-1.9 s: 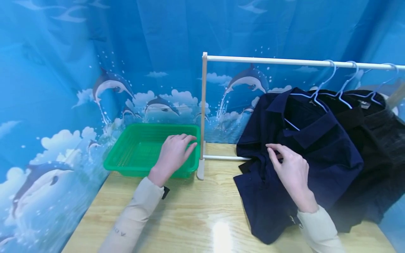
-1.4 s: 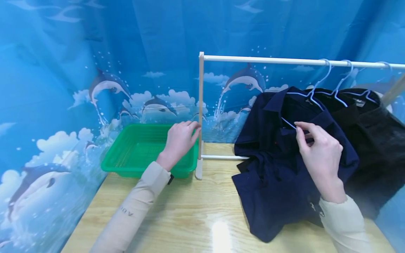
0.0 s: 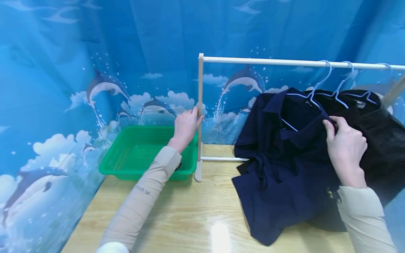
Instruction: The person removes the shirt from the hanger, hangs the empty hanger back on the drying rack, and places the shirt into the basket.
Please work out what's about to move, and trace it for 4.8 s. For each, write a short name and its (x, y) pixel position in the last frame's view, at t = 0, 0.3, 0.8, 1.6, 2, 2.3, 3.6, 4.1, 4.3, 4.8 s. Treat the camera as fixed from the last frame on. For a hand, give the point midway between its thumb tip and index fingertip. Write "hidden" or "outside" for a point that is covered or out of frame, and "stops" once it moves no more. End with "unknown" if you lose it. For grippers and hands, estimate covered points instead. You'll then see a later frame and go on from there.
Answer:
navy blue collared shirt: (291, 160) (291, 160) (291, 159) (291, 157) (290, 159) (287, 162) (279, 173) (277, 178) stops
light blue wire hanger: (305, 115) (305, 114) (305, 113) (308, 110) (305, 114) (298, 120) (275, 139) (264, 148) stops
left hand: (201, 116) (201, 116) (201, 115) (201, 115) (201, 115) (201, 115) (201, 116) (200, 119) (201, 123) (219, 134)
right hand: (330, 118) (329, 118) (329, 118) (338, 117) (334, 121) (326, 126) (303, 143) (294, 150) (293, 151) (295, 154)

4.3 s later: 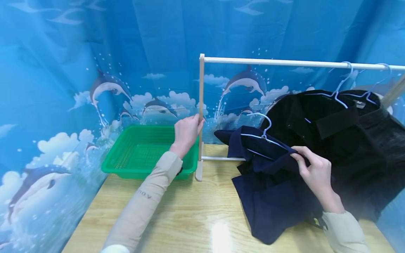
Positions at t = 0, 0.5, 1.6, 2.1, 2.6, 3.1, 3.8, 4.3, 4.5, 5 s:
navy blue collared shirt: (276, 178) (275, 179) (270, 178) (268, 178) (265, 180) (261, 181) (257, 182) (255, 183) (254, 183) (249, 183)
light blue wire hanger: (263, 148) (263, 150) (263, 148) (260, 148) (255, 152) (250, 155) (243, 159) (240, 161) (238, 161) (230, 162)
left hand: (202, 122) (220, 134) (212, 137) (208, 139) (204, 141) (199, 144) (194, 150) (190, 151) (188, 151) (179, 151)
right hand: (292, 151) (294, 153) (291, 148) (286, 146) (279, 148) (274, 151) (268, 154) (264, 157) (263, 157) (256, 157)

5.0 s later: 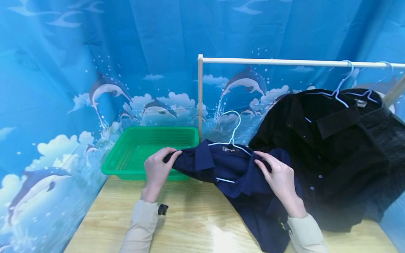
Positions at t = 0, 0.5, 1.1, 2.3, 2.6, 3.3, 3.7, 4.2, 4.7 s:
navy blue collared shirt: (249, 184) (246, 184) (244, 183) (246, 183) (246, 183) (246, 184) (246, 185) (245, 186) (241, 188)
light blue wire hanger: (230, 162) (222, 160) (222, 157) (227, 157) (227, 158) (227, 160) (227, 161) (224, 164) (220, 166)
left hand: (179, 152) (170, 150) (170, 150) (177, 154) (178, 154) (179, 155) (182, 155) (187, 157) (190, 157)
right hand: (256, 158) (257, 164) (260, 159) (264, 157) (263, 158) (263, 159) (262, 160) (258, 162) (253, 164)

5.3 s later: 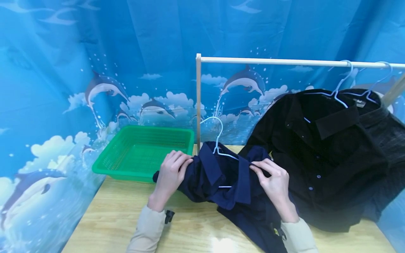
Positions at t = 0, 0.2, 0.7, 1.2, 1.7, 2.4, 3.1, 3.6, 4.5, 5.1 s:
light blue wire hanger: (217, 168) (217, 166) (213, 160) (216, 164) (219, 170) (221, 171) (224, 168) (223, 164) (218, 157) (221, 159)
left hand: (192, 160) (191, 159) (184, 155) (189, 157) (193, 159) (196, 160) (205, 156) (203, 155) (195, 150) (197, 152)
right hand: (251, 165) (254, 164) (275, 156) (262, 159) (255, 168) (251, 170) (251, 166) (266, 157) (267, 157) (284, 151)

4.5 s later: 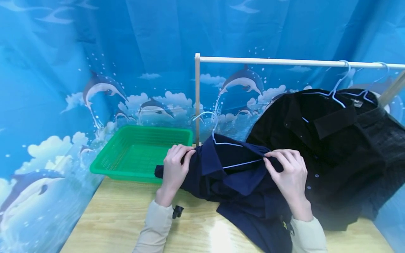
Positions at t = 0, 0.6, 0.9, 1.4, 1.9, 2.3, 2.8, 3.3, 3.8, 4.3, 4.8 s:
right hand: (266, 156) (282, 150) (280, 152) (283, 149) (277, 154) (276, 154) (277, 155) (285, 152) (279, 153) (281, 155) (275, 155)

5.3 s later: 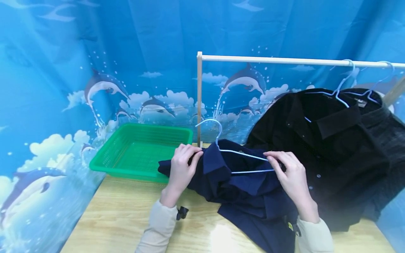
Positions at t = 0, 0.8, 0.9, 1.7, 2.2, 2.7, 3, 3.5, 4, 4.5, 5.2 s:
light blue wire hanger: (219, 161) (223, 164) (223, 164) (264, 160) (301, 144) (276, 133) (265, 122) (247, 102) (235, 111) (235, 111) (229, 110)
left hand: (202, 151) (201, 153) (202, 153) (195, 151) stops
right hand: (268, 156) (266, 161) (267, 160) (319, 160) (362, 162) (329, 144) (314, 132) (288, 111) (269, 121) (269, 126) (284, 150)

